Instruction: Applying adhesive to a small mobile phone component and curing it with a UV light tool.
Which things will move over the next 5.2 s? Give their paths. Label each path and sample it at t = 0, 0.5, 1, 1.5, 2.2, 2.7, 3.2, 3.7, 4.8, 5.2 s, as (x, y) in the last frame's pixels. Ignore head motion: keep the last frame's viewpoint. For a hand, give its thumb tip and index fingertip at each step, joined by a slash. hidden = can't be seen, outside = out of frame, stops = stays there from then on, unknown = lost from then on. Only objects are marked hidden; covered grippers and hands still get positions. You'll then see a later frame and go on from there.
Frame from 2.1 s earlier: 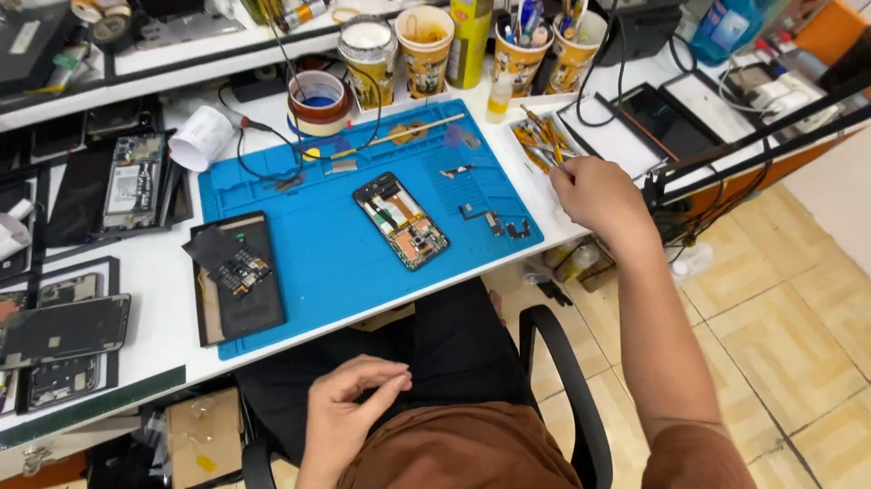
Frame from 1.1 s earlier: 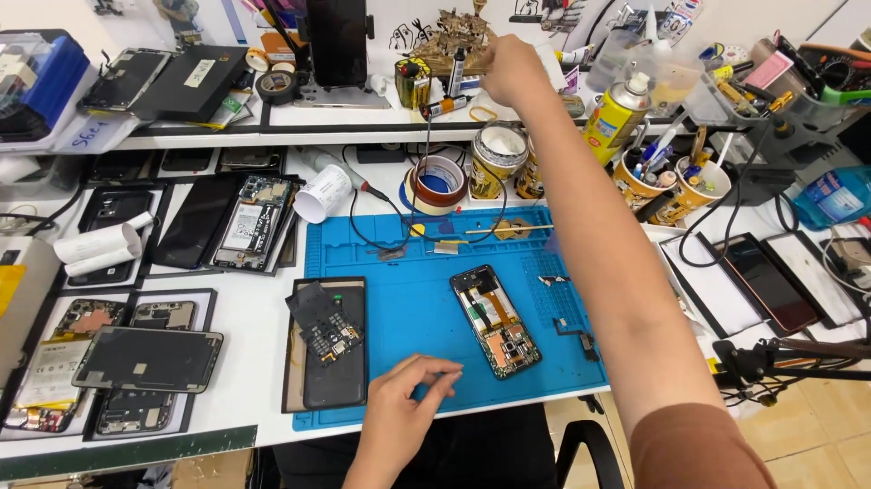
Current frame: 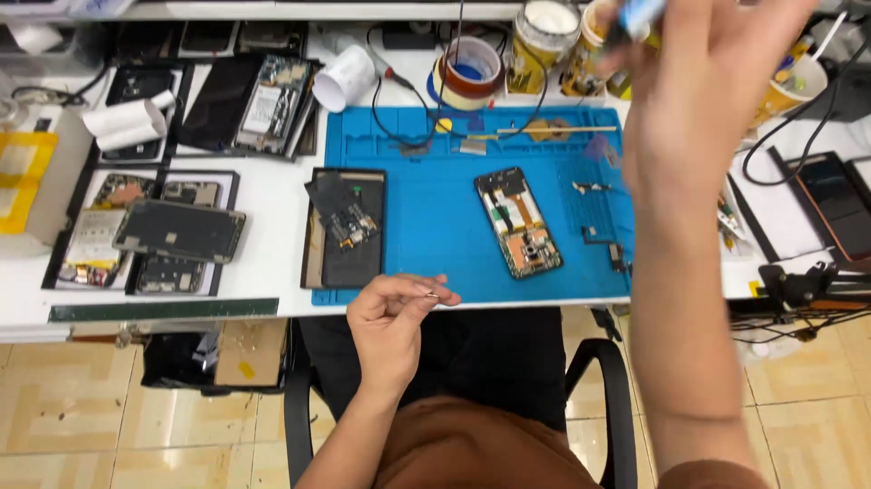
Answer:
adhesive syringe with blue label and orange tape: (636, 19) (677, 395) (689, 476) (680, 446) (669, 451) (680, 469) (674, 462) (669, 465) (664, 455) (664, 451)
tiny phone component: (431, 293) outside outside outside outside outside outside stops
left hand: (434, 293)/(430, 296) outside outside outside (510, 483)/(503, 483) outside outside/(503, 486) stops
right hand: (679, 40)/(712, 2) (666, 437)/(732, 347) outside/(808, 460) (706, 467)/(785, 439) (703, 475)/(771, 437) (696, 483)/(782, 453) (691, 481)/(774, 448) (677, 478)/(769, 443) (679, 470)/(758, 433) (679, 467)/(760, 428)

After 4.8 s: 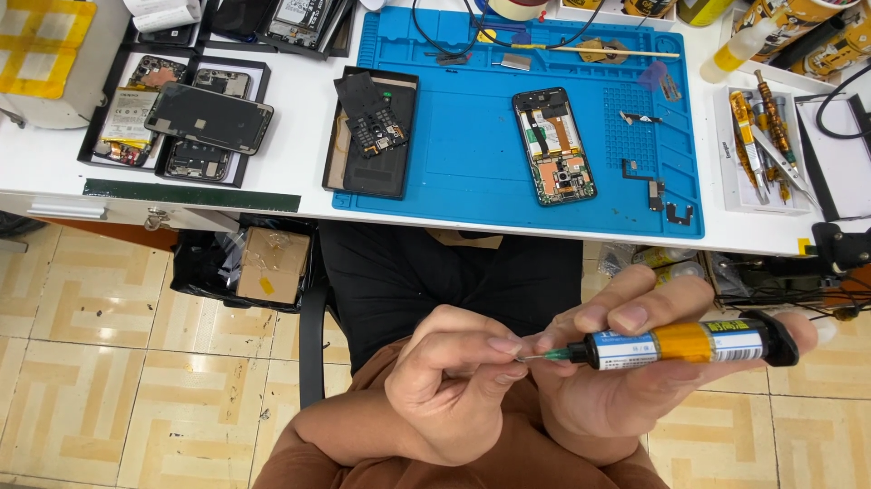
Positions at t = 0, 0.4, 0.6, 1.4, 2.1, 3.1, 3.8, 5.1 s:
adhesive syringe with blue label and orange tape: (680, 342) (681, 341) (681, 341) (679, 337) (676, 326) (667, 312) (663, 308) (467, 145)
tiny phone component: (523, 359) (523, 358) (523, 358) (522, 358) (522, 354) (521, 349) (518, 350) (402, 274)
left hand: (517, 356)/(506, 348) (518, 357)/(508, 348) (518, 354)/(508, 345) (518, 353)/(508, 347) (514, 352)/(508, 345) (513, 350)/(507, 340) (513, 350)/(506, 340) (402, 279)/(404, 270)
right hand: (694, 356)/(793, 326) (696, 355)/(795, 322) (691, 354)/(792, 322) (688, 355)/(794, 318) (688, 346)/(783, 301) (540, 338)/(694, 326) (691, 324)/(741, 292) (569, 107)/(589, 72)

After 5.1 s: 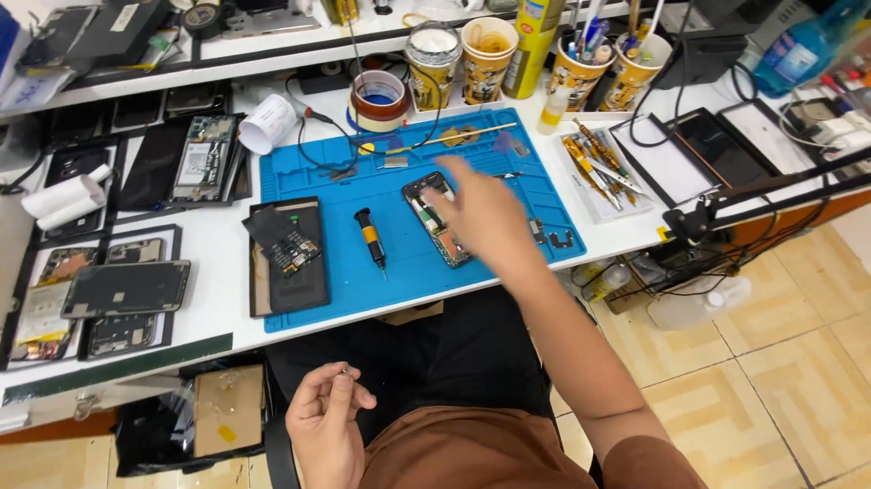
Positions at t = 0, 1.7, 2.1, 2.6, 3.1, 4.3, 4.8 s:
green and yellow UV lamp: (340, 9) hidden (474, 421) (475, 469) (459, 425) (462, 467) (464, 469)
tiny phone component: (343, 369) (310, 356) (391, 454) (395, 469) (391, 423) (392, 448) (392, 451)
left hand: (344, 375)/(345, 365) (315, 359)/(310, 358) (394, 454)/(385, 452) (396, 457)/(391, 456) (394, 420)/(382, 414) (394, 442)/(386, 446) (393, 444)/(386, 450)

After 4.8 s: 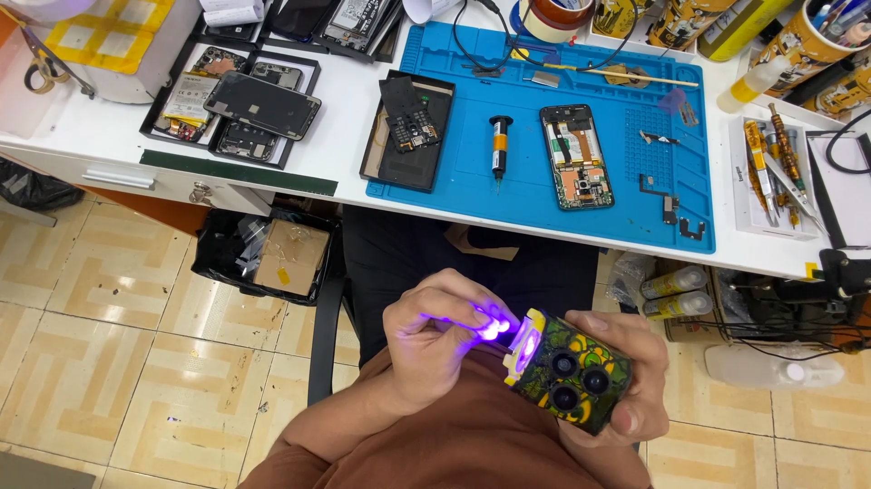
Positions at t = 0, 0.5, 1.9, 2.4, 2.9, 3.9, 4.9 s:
green and yellow UV lamp: (569, 372) (571, 369) (570, 364) (572, 365) (576, 366) (575, 389) (578, 364)
left hand: (494, 323)/(487, 325) (496, 326)/(489, 318) (502, 325)/(492, 313) (504, 329)/(493, 317) (503, 334)/(489, 322) (505, 341)/(493, 337) (506, 326)/(496, 319)
right hand: (608, 414)/(615, 413) (617, 410)/(619, 407) (602, 418)/(625, 400) (606, 418)/(627, 401) (620, 409)/(626, 407) (631, 441)/(618, 431) (616, 408)/(622, 404)

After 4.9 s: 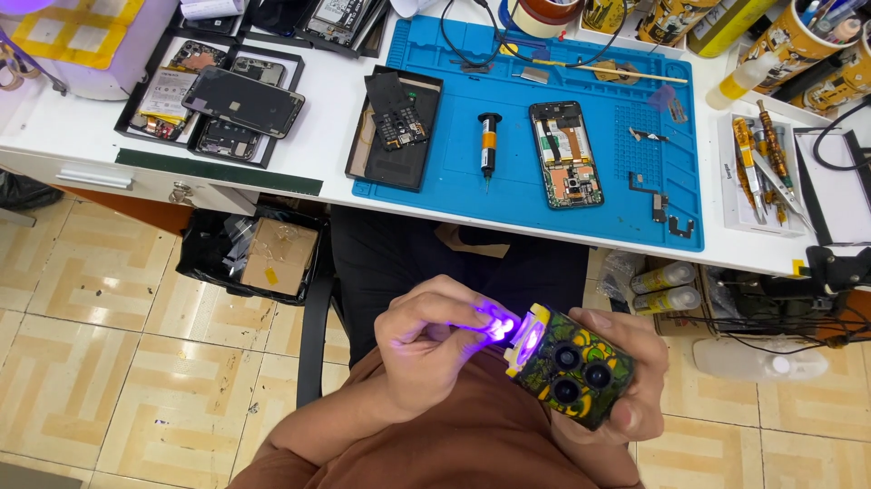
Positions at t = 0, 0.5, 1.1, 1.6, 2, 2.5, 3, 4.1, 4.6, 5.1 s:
green and yellow UV lamp: (570, 368) (572, 371) (570, 370) (567, 372) (570, 371) (572, 372) (582, 380) (566, 373) (571, 369) (535, 328)
left hand: (496, 330)/(486, 322) (497, 329)/(486, 322) (496, 330)/(486, 323) (496, 331)/(486, 324) (497, 330)/(487, 326) (497, 332)/(487, 327) (501, 333)/(489, 330) (496, 335)/(485, 327) (497, 333)/(486, 326) (490, 313)/(478, 309)
right hand: (608, 412)/(616, 410) (610, 410)/(614, 410) (615, 412)/(612, 410) (615, 414)/(611, 412) (615, 413)/(611, 411) (614, 416)/(617, 410) (593, 419)/(619, 413) (608, 411)/(614, 416) (612, 410)/(615, 408) (580, 385)/(598, 340)

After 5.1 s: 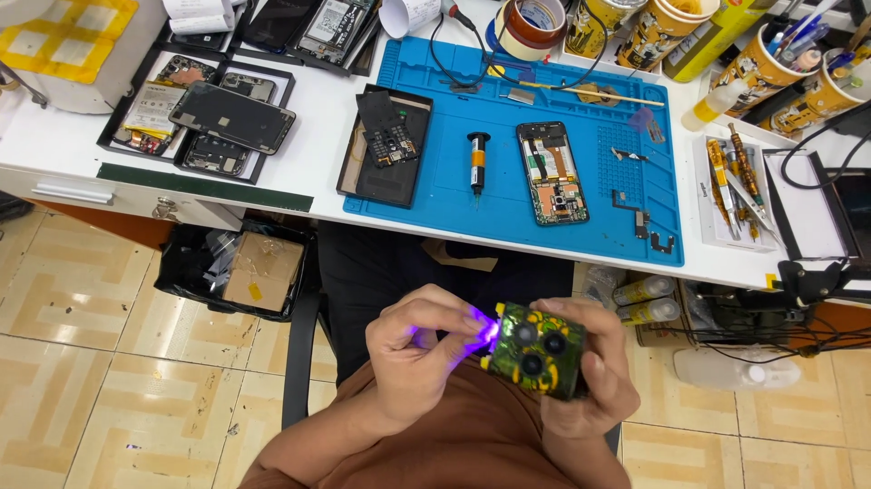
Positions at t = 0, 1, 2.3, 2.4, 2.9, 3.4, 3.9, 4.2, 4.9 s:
adhesive syringe with blue label and orange tape: (478, 160) (478, 160) (651, 346) (665, 367) (681, 349) (662, 350) (655, 365) (650, 359) (722, 342)
green and yellow UV lamp: (536, 350) (452, 39) (449, 49) stops
tiny phone component: (486, 334) (397, 271) (466, 355) (466, 357) (501, 337) (507, 356) (493, 357) (494, 359) (521, 348)
left hand: (485, 332)/(474, 328) (397, 275)/(394, 268) (469, 359)/(455, 347) (464, 359)/(453, 350) (501, 341)/(492, 336) (499, 356)/(497, 348) (480, 354)/(480, 345) (488, 355)/(484, 346) (517, 350)/(514, 338)
right hand: (575, 402)/(592, 359) (444, 31)/outside (652, 369)/(743, 338) (663, 388)/(719, 364) (686, 383)/(735, 346) (688, 399)/(682, 335) (669, 383)/(678, 341) (665, 375)/(702, 341) (858, 355)/(837, 370)

